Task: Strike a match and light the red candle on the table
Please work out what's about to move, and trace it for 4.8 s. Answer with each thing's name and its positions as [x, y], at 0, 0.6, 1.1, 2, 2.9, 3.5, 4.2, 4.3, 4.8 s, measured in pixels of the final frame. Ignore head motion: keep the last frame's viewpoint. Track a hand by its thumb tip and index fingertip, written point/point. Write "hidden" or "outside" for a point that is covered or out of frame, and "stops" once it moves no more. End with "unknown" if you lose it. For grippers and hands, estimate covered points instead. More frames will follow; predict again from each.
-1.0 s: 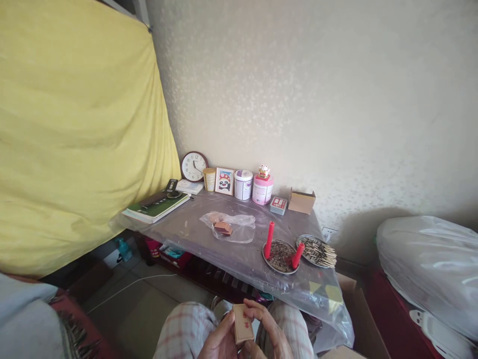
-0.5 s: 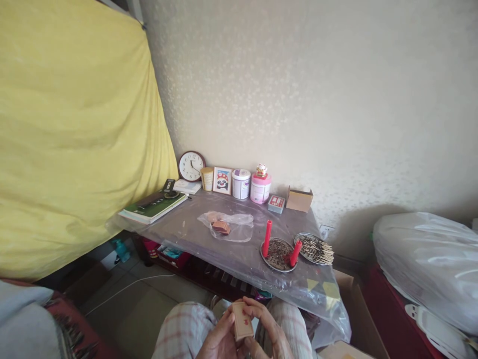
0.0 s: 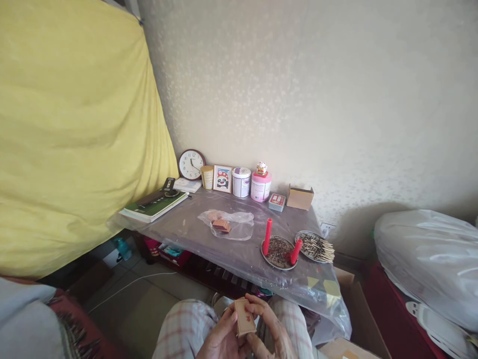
small tan matchbox with red print: [245, 317] [248, 314] [243, 325] [238, 341] [243, 350] [242, 340] [242, 345] [243, 346] [244, 350]
left hand: [237, 311]/[242, 301] [239, 311]/[245, 297] [236, 316]/[245, 299] [233, 329]/[245, 328] [238, 333]/[248, 322] [236, 327]/[248, 312] [237, 332]/[245, 324] [238, 332]/[246, 322] [238, 332]/[249, 318]
right hand: [251, 335]/[244, 309] [253, 335]/[245, 301] [258, 313]/[254, 300] [259, 306]/[257, 308] [254, 320]/[247, 326] [261, 303]/[254, 307] [255, 309]/[249, 316] [254, 310]/[247, 318] [254, 317]/[248, 323]

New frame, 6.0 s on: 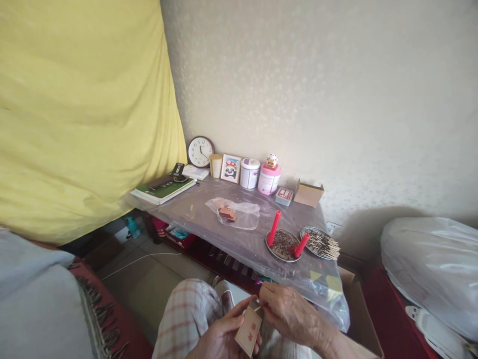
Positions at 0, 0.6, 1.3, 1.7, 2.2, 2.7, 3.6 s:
small tan matchbox with red print: [249, 330] [245, 302] [250, 302] [250, 302] [259, 295] [257, 300] hidden
wooden matchstick: [258, 308] [265, 276] [265, 269] [260, 275] [268, 271] [265, 276] [283, 274]
left hand: [242, 313]/[252, 299] [239, 292]/[243, 276] [243, 292]/[251, 279] [243, 290]/[252, 286] [240, 290]/[242, 293] [249, 312]/[252, 285] unknown
right hand: [267, 304]/[264, 312] [272, 285]/[266, 288] [255, 329]/[263, 279] [253, 324]/[257, 285] [265, 313]/[266, 283] [262, 317]/[264, 286] [290, 291]/[290, 283]

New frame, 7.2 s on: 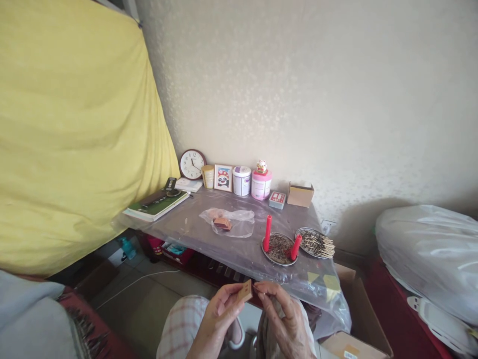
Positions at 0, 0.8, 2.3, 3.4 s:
small tan matchbox with red print: hidden [245, 279] [247, 276] [234, 291]
wooden matchstick: hidden [256, 277] [268, 259] [281, 252]
right hand: [263, 295]/[258, 291] [266, 285]/[261, 280] [277, 262]/[273, 261] [289, 257]/[289, 256]

